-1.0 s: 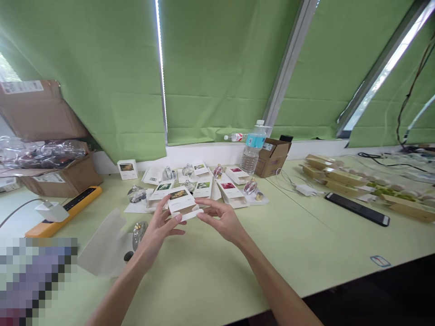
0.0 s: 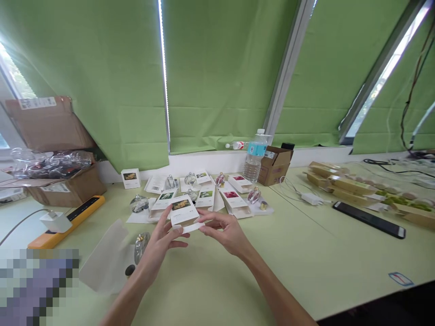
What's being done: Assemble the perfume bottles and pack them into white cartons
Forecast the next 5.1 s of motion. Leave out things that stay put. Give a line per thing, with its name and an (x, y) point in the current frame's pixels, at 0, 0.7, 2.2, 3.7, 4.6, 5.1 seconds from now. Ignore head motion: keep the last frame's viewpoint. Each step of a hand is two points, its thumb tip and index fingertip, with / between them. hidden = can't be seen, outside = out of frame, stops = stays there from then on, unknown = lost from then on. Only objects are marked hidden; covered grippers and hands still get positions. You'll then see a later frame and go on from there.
left hand: (182, 224)/(171, 205) (182, 224)/(169, 204) (183, 224)/(171, 204) (182, 222)/(179, 207) stops
right hand: (202, 229)/(199, 223) (202, 228)/(197, 221) (202, 226)/(197, 221) (202, 225)/(198, 212) stops

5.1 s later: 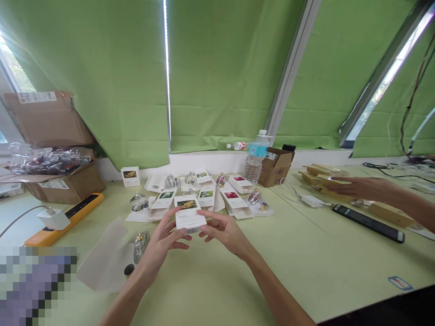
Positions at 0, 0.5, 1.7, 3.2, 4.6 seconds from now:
white printed carton with yellow picture: (190, 215) (190, 215) (189, 213) (194, 224) (197, 216)
left hand: (187, 224)/(182, 207) (186, 224)/(183, 208) (183, 220)/(183, 209) (185, 238)/(186, 226) (194, 239)/(198, 232)
right hand: (204, 228)/(198, 212) (204, 228)/(197, 213) (205, 224)/(197, 213) (205, 236)/(200, 232) (206, 226)/(204, 213)

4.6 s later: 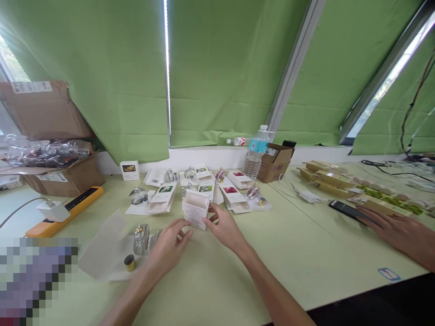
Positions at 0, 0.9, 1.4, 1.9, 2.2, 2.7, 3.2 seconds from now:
white folding paper insert: (111, 250) (111, 250) (111, 250) (113, 252) (111, 254) (107, 254) (103, 254)
clear glass perfume bottle: (141, 239) (141, 239) (141, 239) (142, 241) (142, 236) (144, 229) (146, 227)
left hand: (192, 231)/(196, 225) (175, 220)/(178, 216) (115, 230)/(104, 216) (109, 252)/(95, 258) (111, 260)/(96, 290) unknown
right hand: (204, 219)/(203, 206) (208, 209)/(212, 197) (176, 244)/(175, 232) (131, 262)/(141, 226) (132, 254)/(142, 223) (133, 243)/(147, 212) (140, 239)/(151, 212)

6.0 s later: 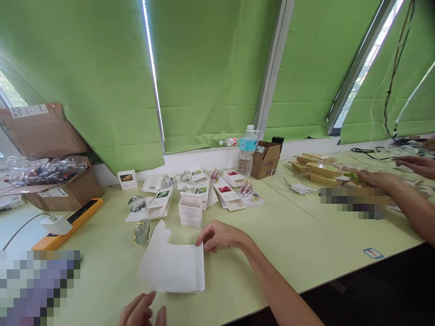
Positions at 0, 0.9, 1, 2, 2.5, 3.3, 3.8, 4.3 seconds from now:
white folding paper insert: (173, 264) (168, 252) (168, 252) (169, 251) (164, 252) (161, 259) (161, 256) (160, 252)
right hand: (207, 251)/(197, 248) (198, 275)/(190, 265) (197, 276)/(189, 265) (190, 266)/(189, 262) (188, 262)/(199, 268) (190, 273)/(186, 265) (191, 273)/(186, 265) (187, 259)/(187, 261)

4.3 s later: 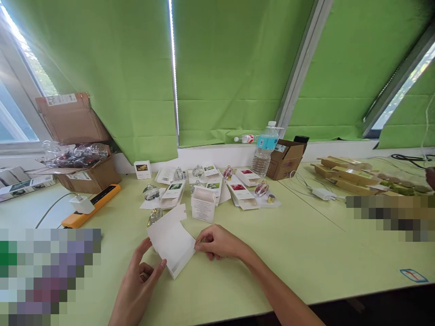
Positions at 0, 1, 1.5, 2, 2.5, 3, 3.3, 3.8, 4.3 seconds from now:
white folding paper insert: (173, 241) (173, 241) (174, 243) (180, 249) (180, 250) (183, 249) (182, 249) (183, 249) (184, 244)
left hand: (165, 260)/(153, 241) (166, 259)/(154, 243) (165, 259)/(156, 245) (166, 262)/(163, 251) (178, 281)/(167, 245) (176, 280)/(172, 247) (176, 280)/(172, 248) (176, 277)/(173, 249) (172, 275)/(173, 254)
right hand: (198, 251)/(197, 252) (192, 247)/(197, 244) (196, 245)/(196, 249) (195, 246)/(196, 247) (195, 245)/(196, 247) (196, 244)/(195, 247) (200, 239)/(199, 246) (203, 234)/(206, 243) (198, 238)/(207, 253)

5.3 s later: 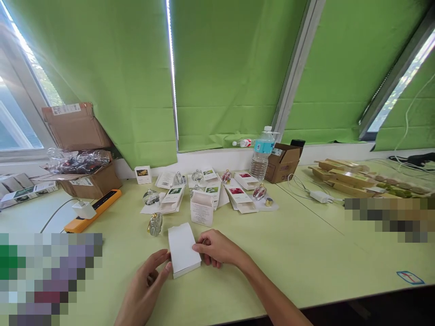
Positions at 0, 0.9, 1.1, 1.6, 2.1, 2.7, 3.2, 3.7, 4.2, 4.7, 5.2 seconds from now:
white folding paper insert: (184, 249) (180, 238) (185, 234) (193, 223) (193, 228) (194, 230) (195, 230) (207, 216) (213, 210) (218, 196) (217, 199)
left hand: (172, 263)/(172, 254) (177, 256)/(172, 236) (179, 246)/(178, 228) (188, 231)/(194, 223) (188, 237)/(195, 227) (188, 238)/(196, 227) (189, 238)/(195, 229) (189, 214)/(192, 204) (197, 212)/(199, 197) (197, 211)/(198, 200) (199, 219)/(200, 208)
right hand: (195, 247)/(200, 254) (194, 247)/(194, 236) (197, 245)/(194, 232) (203, 236)/(201, 227) (201, 239)/(198, 229) (201, 238)/(198, 229) (203, 240)/(199, 231) (215, 227)/(212, 220) (222, 219)/(218, 214) (221, 206)/(219, 200) (219, 208)/(220, 201)

